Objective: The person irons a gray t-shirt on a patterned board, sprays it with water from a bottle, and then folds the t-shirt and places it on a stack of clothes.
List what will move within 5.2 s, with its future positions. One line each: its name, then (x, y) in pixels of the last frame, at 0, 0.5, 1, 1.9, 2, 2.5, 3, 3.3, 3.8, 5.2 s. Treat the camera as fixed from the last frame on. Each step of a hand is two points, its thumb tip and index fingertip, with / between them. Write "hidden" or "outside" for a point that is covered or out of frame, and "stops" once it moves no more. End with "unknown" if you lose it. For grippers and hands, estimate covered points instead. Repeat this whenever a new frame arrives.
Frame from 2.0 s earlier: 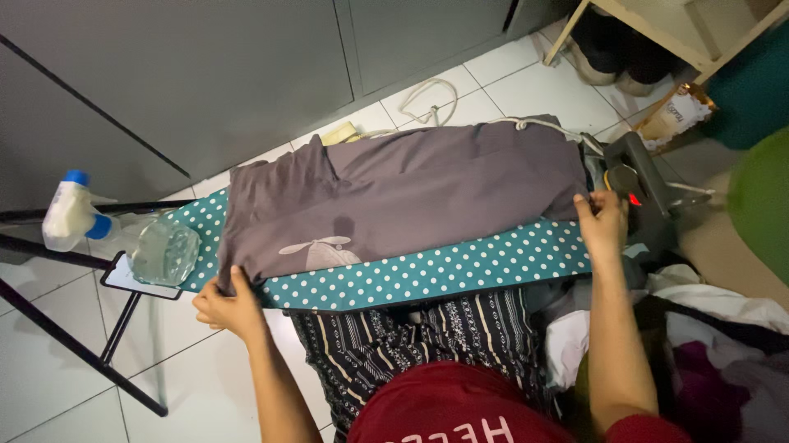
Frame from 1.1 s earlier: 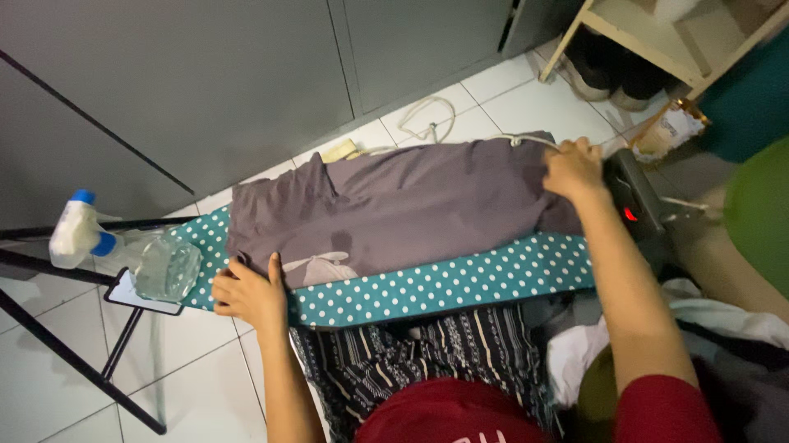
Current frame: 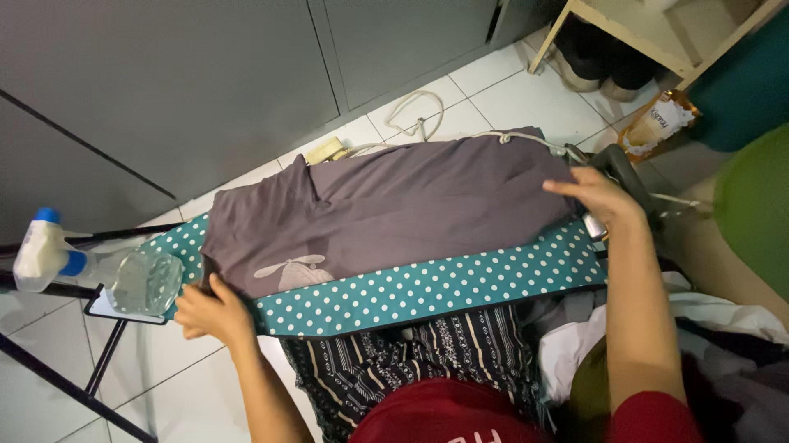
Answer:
gray t-shirt: (392, 212) (398, 169) (404, 228) (391, 241) (391, 240) (397, 248) (395, 244) (392, 245) (394, 239) (401, 235)
left hand: (216, 273)/(198, 285) (164, 200)/(158, 205) (212, 280)/(206, 284) (270, 221)/(257, 217) (292, 201)/(280, 196) (329, 166)/(326, 165) (312, 158)/(304, 159) (311, 152)/(306, 152) (302, 280)/(290, 240) (227, 297)/(216, 304)
right hand: (546, 192)/(542, 187) (600, 76)/(618, 86) (593, 192)/(616, 196) (517, 179)/(523, 173) (509, 167)/(512, 162) (528, 117)/(531, 119) (510, 127)/(518, 130) (507, 138)/(509, 137) (545, 242)/(549, 234) (484, 219)/(487, 192)

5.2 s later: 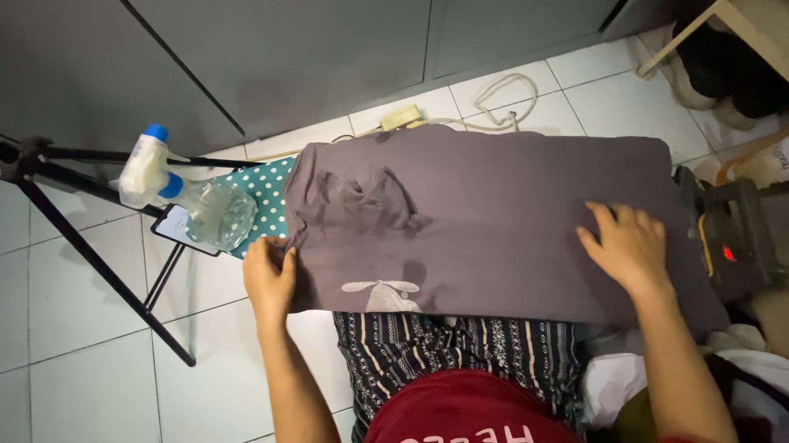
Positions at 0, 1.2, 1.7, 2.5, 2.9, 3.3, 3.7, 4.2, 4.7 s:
left hand: (295, 248)/(283, 251) (321, 148)/(321, 142) (427, 237)/(419, 224) (436, 250)/(426, 230) (440, 258)/(427, 227) (433, 226)/(416, 204) (550, 225)/(539, 198) (587, 223)/(588, 187) (552, 185)/(554, 193)
right hand: (574, 229)/(584, 201) (396, 195)/(404, 180) (406, 169)/(418, 172) (369, 170)/(378, 145) (355, 141)/(358, 141) (430, 169)/(433, 152) (565, 186)/(571, 174) (703, 200)/(739, 186) (721, 199)/(738, 200)

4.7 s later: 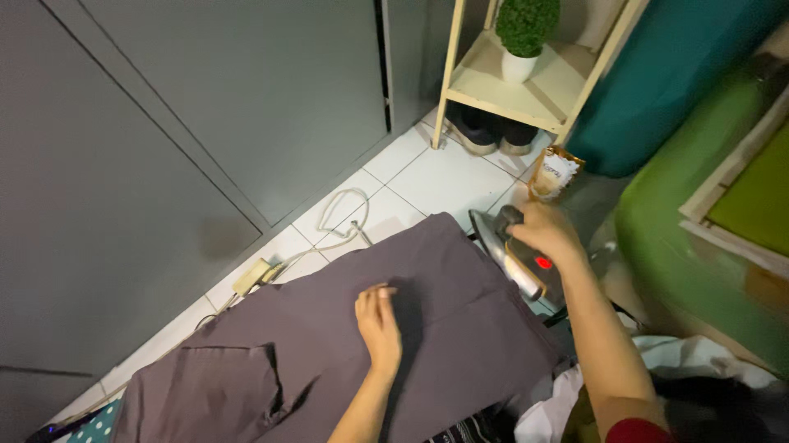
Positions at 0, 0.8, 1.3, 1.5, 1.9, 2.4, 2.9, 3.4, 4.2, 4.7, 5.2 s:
dark gray electric iron: (524, 252) (418, 288) (386, 297) (370, 303) (302, 281) (247, 387) (251, 405) (238, 388) (204, 410) (220, 418) (233, 363)
left hand: (383, 292)/(392, 292) (308, 343)/(303, 325) (286, 379)/(282, 357) (283, 392)/(275, 387) (286, 411)/(281, 412) outside outside outside outside outside outside
right hand: (508, 230)/(521, 223) (396, 312)/(398, 286) (367, 317)/(369, 290) (352, 321)/(358, 297) (275, 296)/(290, 269) (214, 429)/(216, 396) (217, 432)/(221, 397) (202, 409)/(209, 373) (167, 442)/(173, 411) outside/(191, 421) (190, 372)/(205, 344)

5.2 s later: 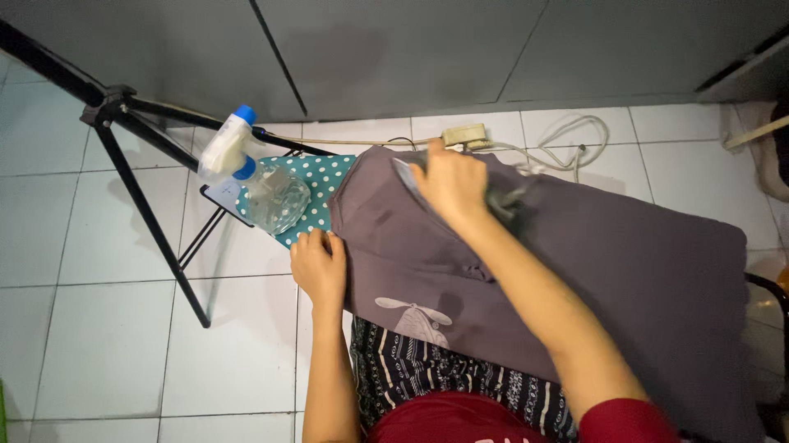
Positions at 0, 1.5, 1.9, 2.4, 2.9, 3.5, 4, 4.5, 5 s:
dark gray electric iron: (454, 191) (577, 220) (577, 220) (577, 220) (577, 220) (491, 255) (403, 235) (384, 271) (471, 227)
left hand: (333, 234)/(328, 246) (314, 268)/(323, 264) (352, 229)/(338, 232) (347, 207)/(336, 213) (351, 211)/(337, 222) (323, 218)/(319, 224) (317, 272)/(312, 282) (290, 260)/(295, 275) (366, 219)/(356, 207)
right hand: (413, 167)/(438, 156) (428, 346)/(436, 319) (458, 269)/(465, 269) (457, 278)/(474, 265) (479, 253)/(492, 235) (464, 264)/(480, 243) (359, 223)/(378, 205) (344, 269)/(361, 250) (431, 210)/(457, 201)

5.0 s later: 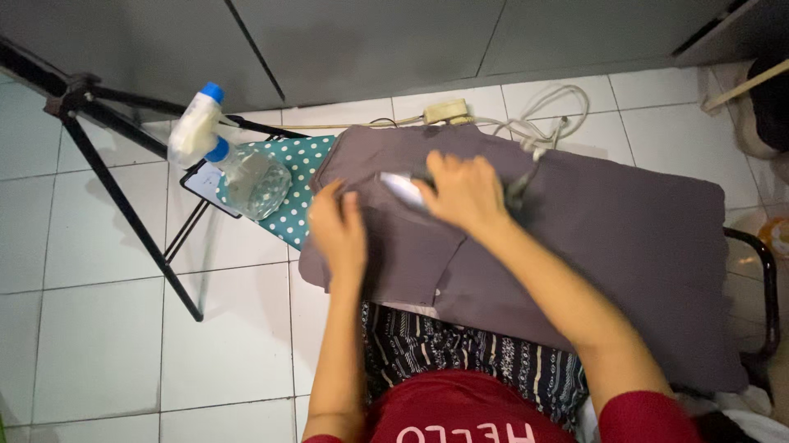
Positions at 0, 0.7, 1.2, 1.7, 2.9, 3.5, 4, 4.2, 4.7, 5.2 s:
gray t-shirt: (518, 246) (518, 246) (518, 246) (518, 246) (518, 246) (474, 248) (495, 248) (509, 241) (496, 261) (499, 267)
dark gray electric iron: (454, 194) (651, 220) (715, 248) (775, 295) (783, 302) stops
left hand: (350, 196)/(340, 185) (508, 191)/(496, 156) (563, 203)/(552, 160) (585, 218)/(576, 175) (571, 188)/(552, 150) (390, 122)/(357, 111) (379, 104)/(369, 103) (356, 70)/(351, 73) (324, 206)/(323, 197) (300, 223)/(313, 224)
right hand: (414, 182)/(439, 171) (615, 193)/(651, 188) (676, 216)/(716, 225) (771, 248)/outside (729, 201)/(757, 201) (668, 184)/(670, 161) (686, 175)/(687, 157) (733, 173)/(735, 156) (740, 276)/(734, 268) (745, 299)/(739, 293)

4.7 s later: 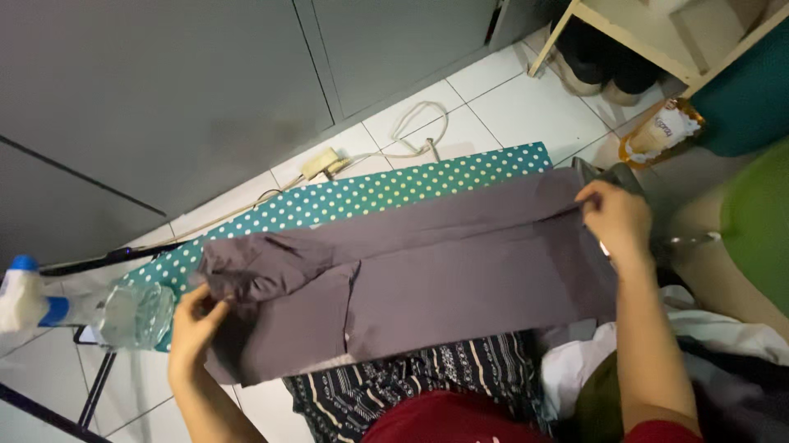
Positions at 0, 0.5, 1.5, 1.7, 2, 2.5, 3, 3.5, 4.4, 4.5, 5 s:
gray t-shirt: (401, 277) (396, 287) (405, 282) (395, 279) (365, 280) stops
dark gray electric iron: (614, 187) (614, 187) (614, 187) (614, 187) (614, 187) (614, 187) (614, 187) (614, 187) (588, 152) (555, 150) (476, 241)
left hand: (223, 299)/(220, 290) (188, 332)/(202, 327) (389, 267)/(363, 235) (375, 267)/(351, 234) (339, 267)/(313, 236) (443, 272)/(416, 227) (473, 296)/(448, 236) (508, 315)/(497, 248) (415, 226)/(401, 204) (356, 224)/(348, 210) (260, 272)/(268, 243)
right hand: (589, 200)/(583, 196) (600, 218)/(593, 215) (479, 239)/(488, 205) (472, 235)/(481, 202) (445, 232)/(450, 200) (506, 189)/(525, 181) (538, 209)/(558, 201) (544, 242)/(577, 228) (599, 166)/(594, 139) (567, 175)/(547, 160) (443, 255)/(459, 227)

